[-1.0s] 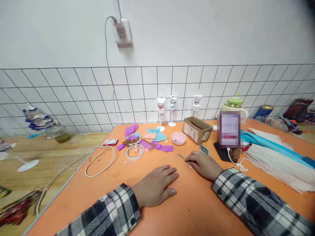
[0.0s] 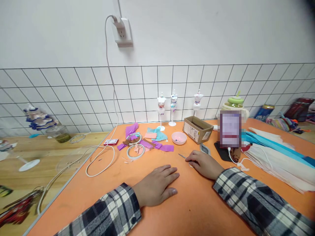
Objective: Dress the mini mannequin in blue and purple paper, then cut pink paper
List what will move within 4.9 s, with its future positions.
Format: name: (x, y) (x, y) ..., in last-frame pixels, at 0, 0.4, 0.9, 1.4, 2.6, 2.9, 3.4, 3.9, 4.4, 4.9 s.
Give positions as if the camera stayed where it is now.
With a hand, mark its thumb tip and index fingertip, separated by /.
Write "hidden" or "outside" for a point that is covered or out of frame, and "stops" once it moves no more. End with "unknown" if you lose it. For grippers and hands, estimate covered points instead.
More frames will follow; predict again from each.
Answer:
white mini mannequin with pink trim: (161, 109) (161, 109) (161, 109) (161, 109) (161, 109) (161, 109) (160, 110) (161, 106) (160, 114) (151, 113)
long purple paper strip: (164, 147) (164, 147) (164, 147) (164, 147) (164, 147) (164, 147) (164, 147) (164, 147) (164, 147) (156, 161)
left hand: (177, 193)/(180, 176) (177, 193)/(180, 176) (177, 193)/(181, 176) (178, 194)/(181, 177) (137, 147)/(137, 146) (136, 151)/(137, 148) (136, 148)/(137, 146) (137, 147)/(137, 144) (162, 156)/(160, 150) (148, 156)/(149, 146)
right hand: (191, 161)/(186, 162) (191, 162)/(186, 162) (191, 162)/(186, 162) (190, 161)/(185, 161) (183, 151)/(177, 150) (182, 151)/(175, 149) (160, 121)/(162, 120) (157, 118)/(158, 117) (157, 128)/(159, 126) (150, 132)/(153, 129)

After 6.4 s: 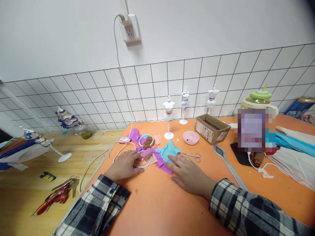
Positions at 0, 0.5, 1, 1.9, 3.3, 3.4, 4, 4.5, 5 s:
white mini mannequin with pink trim: (169, 116) (169, 116) (169, 116) (169, 116) (169, 116) (168, 116) (167, 117) (163, 102) (173, 117)
brown and purple paper strip: hidden hidden (162, 149) (191, 180) (180, 180) (181, 179) (184, 172) (194, 181) (194, 181)
long purple paper strip: (160, 161) (165, 146) (166, 148) (168, 152) (168, 152) (168, 152) (168, 152) (161, 152) (168, 165)
light blue paper piece: (169, 151) (168, 138) (170, 140) (170, 140) (170, 140) (170, 140) (170, 140) (168, 140) (168, 149)
large white tape roll: (143, 159) (139, 149) (144, 154) hidden hidden hidden hidden hidden (143, 153)
left hand: (144, 169)/(142, 162) (136, 152)/(136, 155) (142, 163)/(144, 161) (165, 120)/(154, 112) (167, 128)/(162, 123) unknown
right hand: (172, 174)/(167, 165) (159, 155)/(155, 149) (162, 148)/(159, 149) (195, 177)/(192, 169) (184, 188)/(181, 184) (183, 192)/(181, 185) (185, 187)/(182, 181) (164, 156)/(165, 145) (165, 167)/(165, 160)

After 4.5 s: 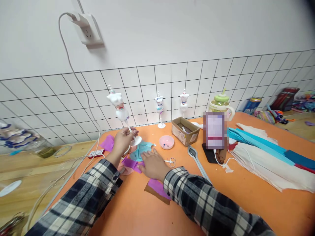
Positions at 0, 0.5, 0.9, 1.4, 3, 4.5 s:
white mini mannequin with pink trim: (123, 115) (142, 127) (136, 141) (141, 131) stops
long purple paper strip: (133, 165) (141, 178) (133, 188) stops
light blue paper piece: (142, 150) (143, 160) (134, 171) stops
left hand: (138, 130)/(136, 130) (151, 142)/(149, 141) (149, 141)/(147, 139) (150, 140)/(149, 138) (143, 191)/(146, 193) (143, 127)/(138, 118)
right hand: (137, 169)/(140, 156) (139, 181)/(140, 172) (140, 180)/(139, 171) (142, 181)/(140, 171) (157, 178)/(158, 184) (155, 194)/(150, 195)

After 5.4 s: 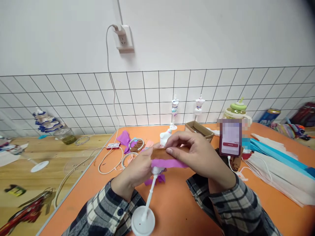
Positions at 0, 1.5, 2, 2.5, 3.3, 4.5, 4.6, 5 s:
white mini mannequin with pink trim: (158, 167) (157, 159) (158, 159) (158, 162) (155, 161) (158, 160) (158, 160) (159, 164)
brown and purple paper strip: (167, 159) (165, 149) (167, 151) (168, 150) (168, 146) (163, 146) (164, 146) (165, 148)
left hand: (166, 150)/(170, 150) (164, 142)/(167, 145) (165, 143)/(169, 142) (169, 147)/(170, 146) (163, 143)/(163, 151) (169, 147)/(168, 146) (170, 149)/(168, 146) (169, 152)/(170, 151)
right hand: (169, 151)/(167, 149) (164, 149)/(171, 140) (169, 145)/(172, 141) (170, 144)/(173, 140) (166, 152)/(168, 156) (169, 148)/(173, 144) (169, 148)/(173, 145) (169, 144)/(175, 140)

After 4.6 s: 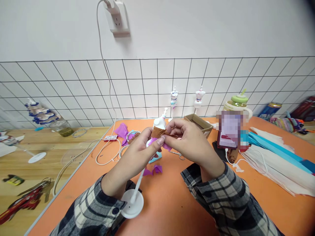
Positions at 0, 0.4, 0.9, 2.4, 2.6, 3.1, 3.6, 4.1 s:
brown and purple paper strip: (158, 137) (160, 139) (159, 136) (157, 136) (157, 136) (155, 135) (156, 136) (153, 133)
left hand: (164, 139)/(163, 137) (162, 142)/(165, 142) (155, 137)/(159, 144) (162, 141)/(162, 146) (162, 141)/(162, 147) (158, 139)/(161, 146) (162, 141)/(163, 146) (159, 139)/(161, 134)
right hand: (163, 138)/(167, 135) (162, 134)/(169, 131) (162, 135)/(167, 136) (163, 142)/(167, 129) (162, 139)/(166, 129) (165, 133)/(167, 127) (163, 135)/(166, 126) (160, 135)/(161, 125)

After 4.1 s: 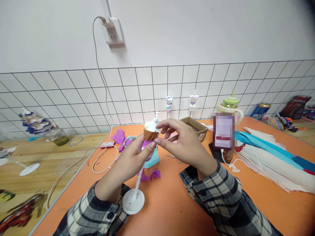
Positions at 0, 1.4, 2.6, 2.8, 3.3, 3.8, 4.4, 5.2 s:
white mini mannequin with pink trim: (147, 153) (150, 108) (157, 119) stops
brown and purple paper strip: (150, 138) (162, 183) (163, 181) (163, 180) (164, 185) (167, 181) (165, 182) (163, 185)
long purple paper strip: (146, 177) (146, 177) (146, 177) (146, 177) (146, 177) (138, 181) (129, 178) (129, 178)
light blue paper piece: (153, 159) (153, 159) (153, 159) (153, 159) (153, 159) (153, 159) (140, 152) (138, 153)
large white tape roll: (125, 158) (125, 158) (125, 158) (125, 158) (125, 158) (125, 158) (127, 155) (125, 151)
pink paper piece: hidden hidden hidden hidden (129, 158) (129, 158) (134, 156) (127, 152)
left hand: (156, 143)/(158, 139) (154, 106)/(149, 101) (161, 124)/(158, 119) (158, 128)/(153, 121) (161, 178)/(162, 162) (139, 176)/(144, 164) (124, 162)/(127, 162) (122, 159)/(125, 154)
right hand: (157, 140)/(157, 130) (167, 180)/(160, 174) (169, 177)/(160, 175) (171, 177)/(162, 174) (170, 181)/(160, 178) (173, 172)/(166, 171) (136, 169)/(132, 164) (166, 177)/(161, 177)

